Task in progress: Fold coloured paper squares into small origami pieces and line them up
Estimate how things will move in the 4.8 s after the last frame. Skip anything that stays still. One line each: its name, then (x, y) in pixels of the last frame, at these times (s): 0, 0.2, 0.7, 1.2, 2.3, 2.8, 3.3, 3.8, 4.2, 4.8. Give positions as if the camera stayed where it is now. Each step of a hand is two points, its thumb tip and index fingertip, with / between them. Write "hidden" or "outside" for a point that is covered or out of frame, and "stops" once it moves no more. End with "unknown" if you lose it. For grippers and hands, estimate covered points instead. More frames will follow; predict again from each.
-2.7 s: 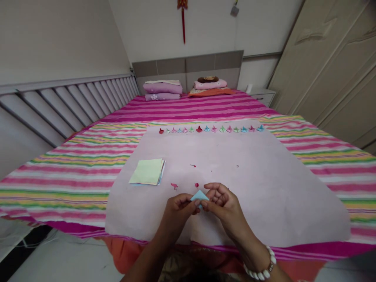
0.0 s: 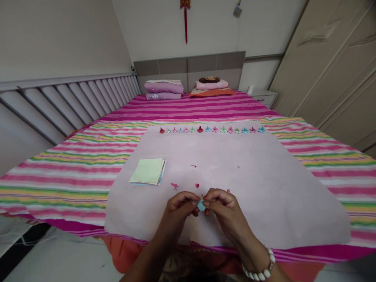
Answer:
light blue origami piece: (201, 205) (199, 204) (202, 201) (203, 199) (196, 199) (198, 201) (199, 195) (198, 184) stops
left hand: (197, 202)/(198, 201) (194, 202)/(196, 202) (202, 204)/(196, 206) (200, 205)/(197, 211) (200, 198)/(200, 199) (195, 196)/(199, 199) (192, 197)/(194, 196) (195, 183)/(199, 183) (195, 180)/(198, 180) (194, 180)/(196, 181)
right hand: (203, 202)/(205, 200) (203, 203)/(205, 201) (206, 200)/(205, 196) (200, 202)/(202, 200) (201, 198)/(201, 199) (201, 196)/(202, 200) (203, 189)/(205, 197) (203, 179)/(203, 186) (198, 178)/(196, 178) (199, 179)/(198, 181)

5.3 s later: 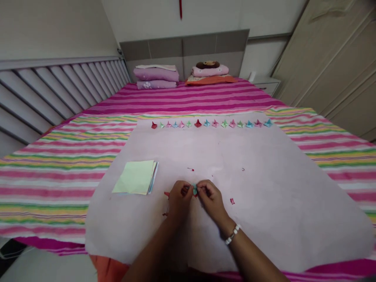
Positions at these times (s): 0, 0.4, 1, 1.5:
left hand: (192, 186)/(191, 188) (188, 189)/(193, 188) (188, 190)/(193, 188) (186, 193)/(193, 189)

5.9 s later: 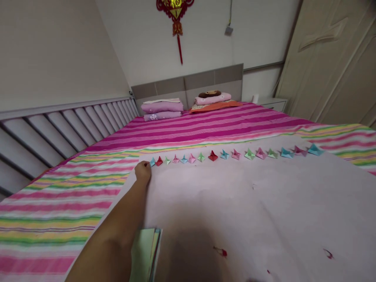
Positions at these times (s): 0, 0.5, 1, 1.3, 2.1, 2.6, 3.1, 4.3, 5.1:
light green paper square: (144, 252) (144, 252) (144, 252) (144, 252) (127, 258) (128, 260) (124, 264) hidden hidden

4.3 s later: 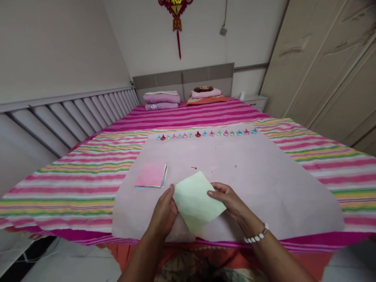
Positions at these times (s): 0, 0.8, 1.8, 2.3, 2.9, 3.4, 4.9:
light green paper square: (198, 201) (202, 197) (196, 192) (190, 190) (192, 190) (194, 190) (203, 204)
left hand: (177, 186)/(182, 187) (190, 209)/(184, 187) (189, 193)/(190, 188) (191, 193)/(189, 201) (194, 196)/(198, 197) (200, 201)/(199, 196) (197, 203)/(198, 199)
right hand: (208, 192)/(205, 188) (216, 194)/(218, 191) (208, 194)/(208, 191) (214, 203)/(210, 183) (209, 204)/(211, 204) (207, 194)/(209, 195) (211, 193)/(207, 186)

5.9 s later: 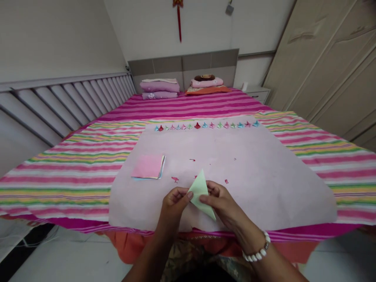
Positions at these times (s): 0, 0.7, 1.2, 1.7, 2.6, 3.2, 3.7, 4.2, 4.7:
light green paper square: (201, 194) (194, 201) (202, 191) (203, 202) (204, 196) (200, 197) (197, 196) (202, 199) (205, 193)
left hand: (193, 193)/(192, 194) (195, 187)/(192, 196) (196, 193)/(196, 196) (197, 195)/(200, 201) (199, 190)/(201, 191) (196, 198)/(201, 197) (198, 197)/(203, 195) (198, 195)/(202, 188) (197, 192)/(202, 189)
right hand: (200, 194)/(197, 188) (192, 205)/(203, 211) (198, 193)/(205, 199) (206, 182)/(208, 198) (202, 190)/(198, 191) (205, 194)/(197, 191) (205, 198)/(193, 190) (209, 193)/(199, 188) (208, 188)/(205, 185)

